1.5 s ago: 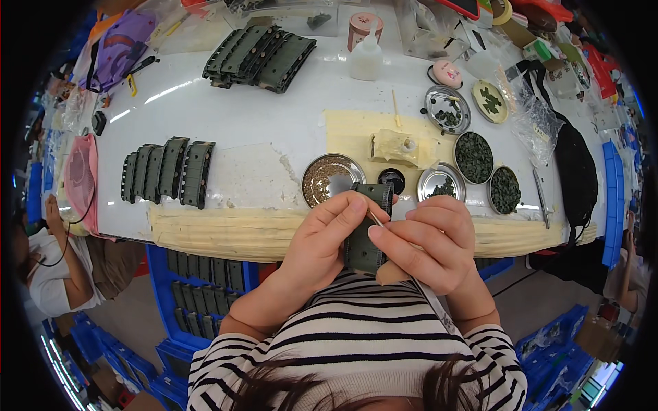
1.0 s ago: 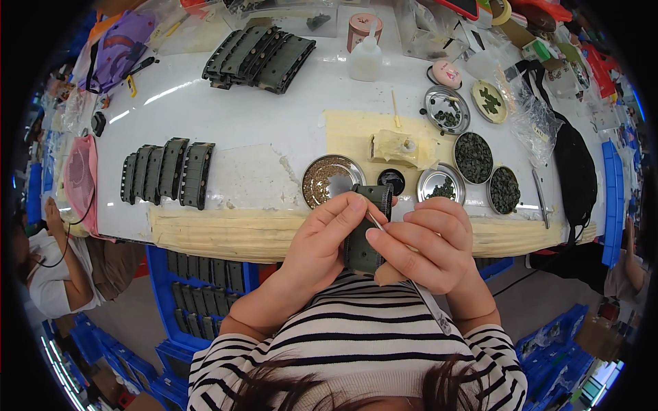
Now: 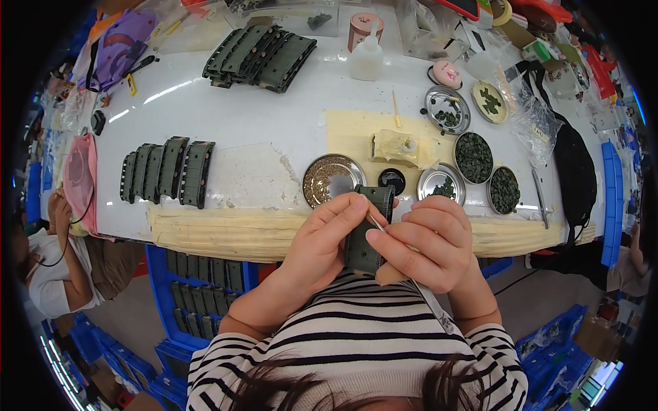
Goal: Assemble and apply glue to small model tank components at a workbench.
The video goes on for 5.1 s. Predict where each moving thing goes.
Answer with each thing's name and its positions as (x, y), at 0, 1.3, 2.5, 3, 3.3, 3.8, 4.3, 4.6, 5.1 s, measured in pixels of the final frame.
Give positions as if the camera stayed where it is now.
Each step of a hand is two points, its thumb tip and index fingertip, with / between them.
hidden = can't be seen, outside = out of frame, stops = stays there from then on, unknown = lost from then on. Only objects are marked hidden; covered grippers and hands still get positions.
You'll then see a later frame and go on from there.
green model tank hull: hidden (308, 200) (320, 204) (321, 204) (320, 205) (324, 211) (329, 209) (334, 209) (341, 203)
metal tweezers: (413, 278) (443, 197) (446, 217) (441, 220) (436, 238) (440, 266) (441, 275) stops
right hand: (388, 253)/(379, 236) (411, 183)/(409, 185) (399, 211)/(385, 207) (391, 215)/(381, 207) (386, 229)/(378, 217) (404, 249)/(386, 236) (392, 260)/(387, 240) (395, 255)/(388, 239) (392, 270)/(393, 237)

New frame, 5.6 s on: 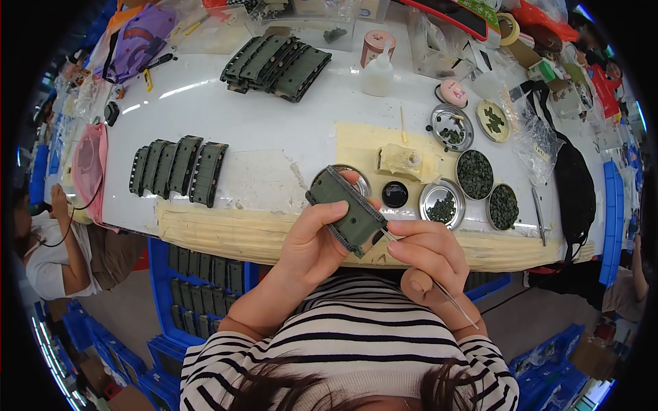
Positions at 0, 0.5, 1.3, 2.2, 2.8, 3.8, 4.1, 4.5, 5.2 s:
green model tank hull: (347, 211) (347, 212) (348, 212) (343, 211) (330, 184) (272, 184) (273, 197) (277, 202) (341, 222)
metal tweezers: (433, 281) (432, 283) (432, 285) (427, 286) (433, 293) (401, 216) (380, 203) (377, 203) (410, 246)
left hand: (337, 205)/(351, 173) (336, 206)/(352, 175) (338, 208)/(354, 176) (333, 205)/(346, 170) (278, 170)/(343, 158) (244, 183)/(262, 152) (266, 191)/(267, 162) (270, 192)/(267, 164) (334, 199)/(346, 216)
right hand: (389, 274)/(393, 242) (396, 264)/(394, 241) (399, 266)/(396, 241) (392, 274)/(393, 242) (388, 306)/(389, 255) (362, 216)/(362, 204) (347, 206)/(349, 197) (345, 207)/(346, 196) (361, 249)/(354, 217)

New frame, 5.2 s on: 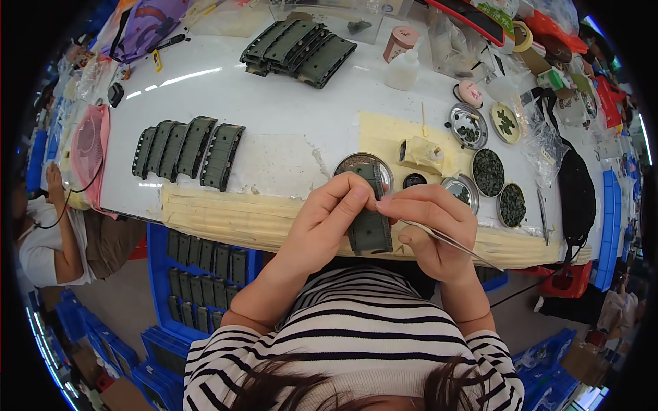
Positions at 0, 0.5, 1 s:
metal tweezers: (439, 235) (424, 265) (419, 269)
right hand: (390, 237)/(385, 204) (389, 247)/(384, 219) (388, 244)/(383, 220)

